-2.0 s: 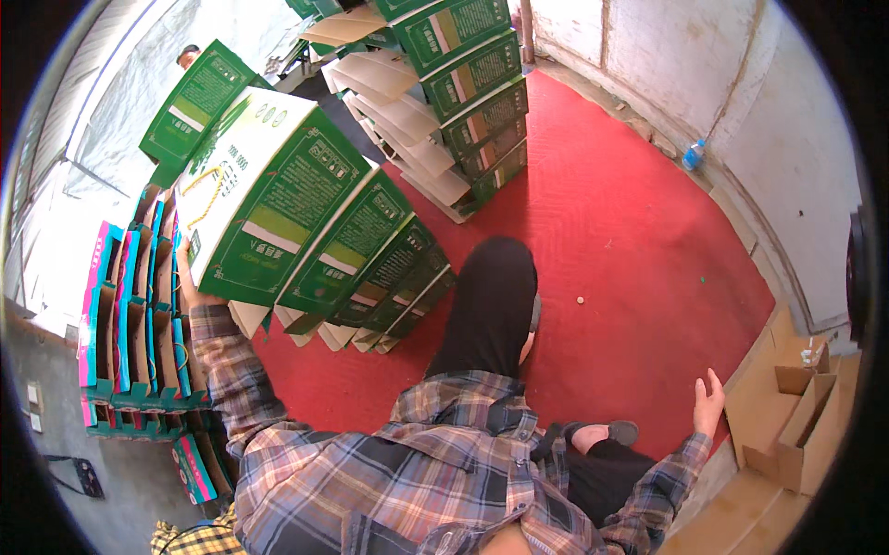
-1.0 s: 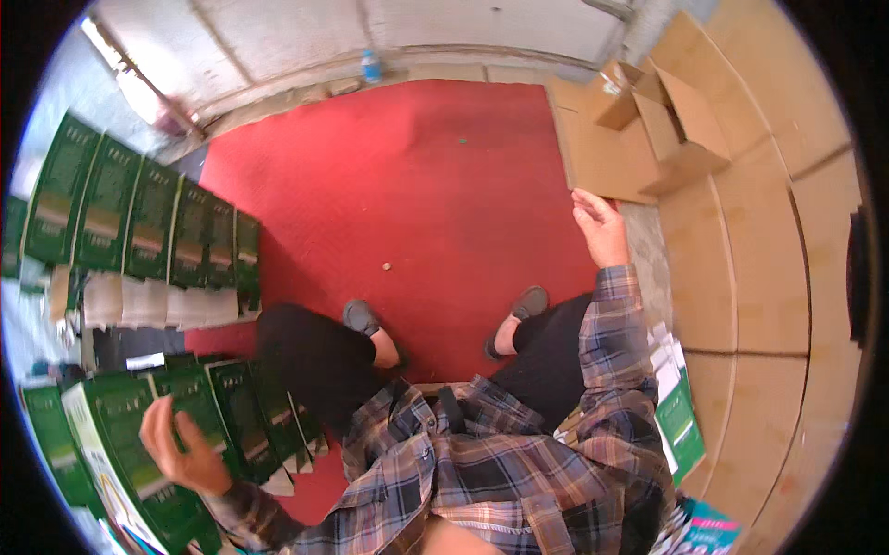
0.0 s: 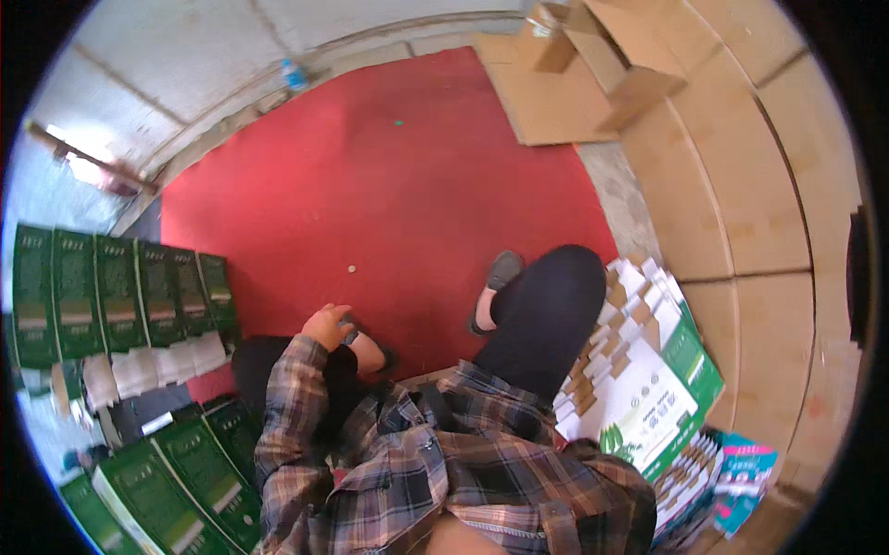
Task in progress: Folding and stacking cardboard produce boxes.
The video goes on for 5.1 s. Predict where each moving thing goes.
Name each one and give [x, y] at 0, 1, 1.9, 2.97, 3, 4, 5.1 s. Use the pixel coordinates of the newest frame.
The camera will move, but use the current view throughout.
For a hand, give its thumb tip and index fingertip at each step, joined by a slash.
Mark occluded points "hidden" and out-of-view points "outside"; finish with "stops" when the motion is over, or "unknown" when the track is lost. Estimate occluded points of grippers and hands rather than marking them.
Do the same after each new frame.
green and white produce box: [647, 408] [667, 371] [349, 263] [355, 246] [354, 247] [308, 241] [321, 238]
left hand: [350, 322]/[347, 303] [358, 321]/[356, 301] [248, 289]/[238, 274] [287, 295]/[281, 276] [285, 294]/[280, 275] [260, 281]/[261, 273] [302, 271]/[298, 261]
right hand: [582, 405]/[574, 402] [661, 360]/[652, 359] [562, 199]/[537, 203] [532, 138]/[525, 154] [531, 138]/[525, 153] [484, 185]/[481, 139] [486, 201]/[482, 162]

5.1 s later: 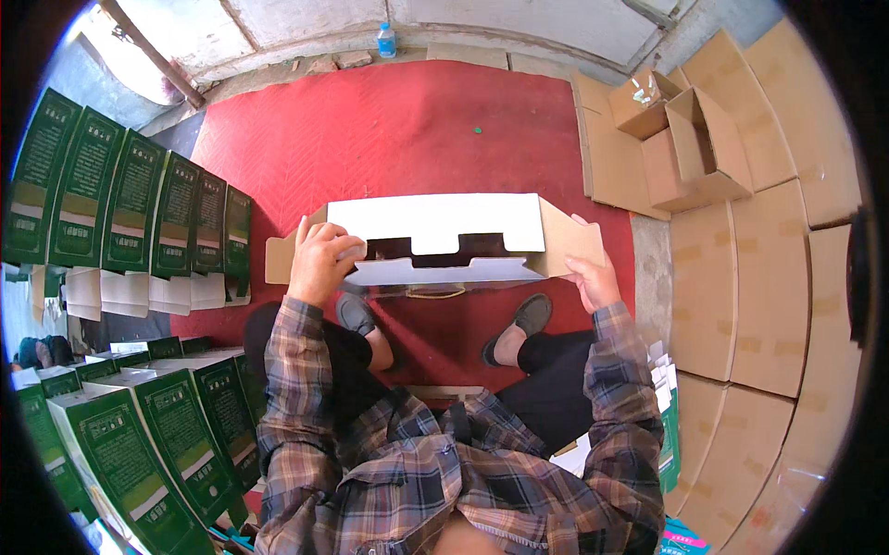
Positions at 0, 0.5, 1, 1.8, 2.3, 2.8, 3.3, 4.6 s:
green and white produce box: [438, 247] [429, 246] [432, 242] [435, 246] [438, 263] [447, 252] [453, 230] [442, 258]
left hand: [358, 254]/[358, 242] [361, 265]/[357, 241] [376, 281]/[362, 233] [397, 283]/[387, 249] [356, 255]/[332, 230] [327, 234]/[349, 236] [341, 245]/[351, 237] [369, 287]/[369, 251]
right hand: [568, 255]/[573, 215] [521, 252]/[519, 233] [524, 245]/[518, 228] [501, 276]/[500, 244] [559, 225]/[559, 215] [550, 239]/[538, 241] [553, 253]/[550, 240] [529, 241]/[526, 235]

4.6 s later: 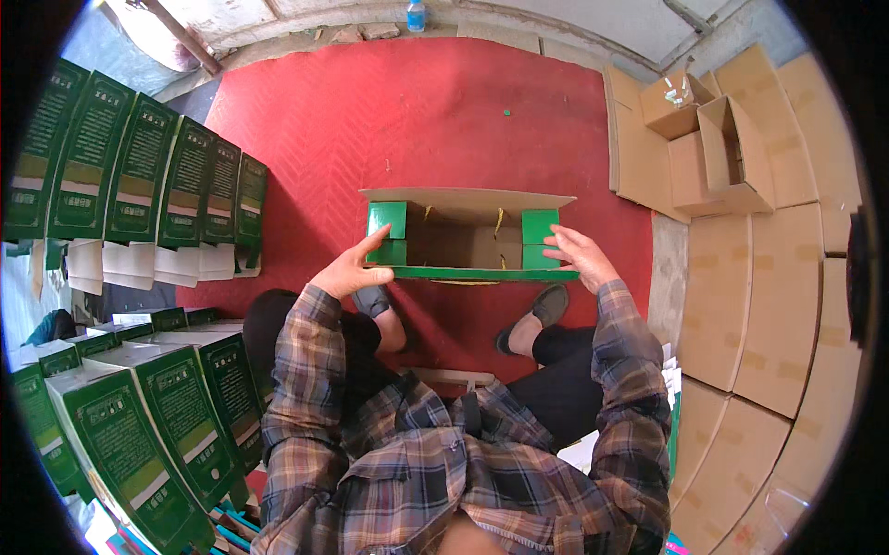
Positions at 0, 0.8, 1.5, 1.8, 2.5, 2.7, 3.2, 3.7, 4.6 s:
green and white produce box: [468, 240] [469, 241] [481, 230] [478, 225] [470, 184] [420, 87] hidden hidden hidden
left hand: [392, 266]/[392, 228] [418, 276]/[415, 231] [421, 275]/[423, 224] [419, 269]/[425, 225] [429, 257]/[399, 210] [357, 232]/[300, 184] unknown
right hand: [557, 231]/[553, 224] [525, 282]/[528, 233] [524, 277]/[526, 227] [525, 277]/[525, 222] [587, 206]/[605, 173] [591, 201]/[603, 175] [564, 208]/[567, 183] [555, 216]/[555, 192] [557, 233]/[561, 207]

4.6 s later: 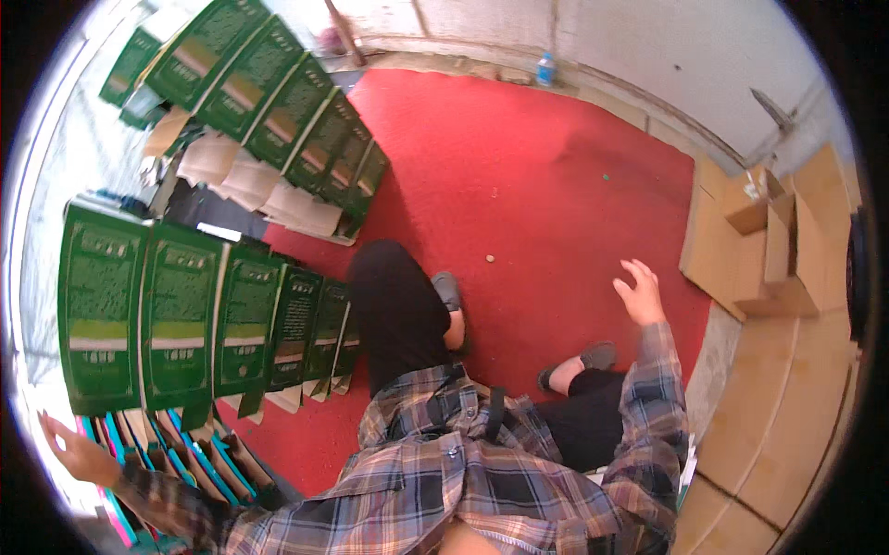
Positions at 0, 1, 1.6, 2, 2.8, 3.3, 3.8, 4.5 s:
green and white produce box: hidden [613, 539] [603, 544] [630, 526] [594, 264] [576, 234] [567, 234] [567, 221]
left hand: [48, 416]/[42, 407] [486, 273]/[497, 264] [471, 272]/[479, 264] [476, 277]/[485, 268] [439, 179]/[461, 175] [445, 205]/[451, 194] [453, 220]/[460, 208] [424, 192]/[414, 157]
right hand: [617, 280]/[626, 259] [556, 523]/[550, 519] [554, 521]/[551, 515] [619, 519]/[616, 510] [689, 366]/[667, 342] [707, 279]/[691, 273] [677, 260]/[668, 258] [655, 285]/[650, 245]

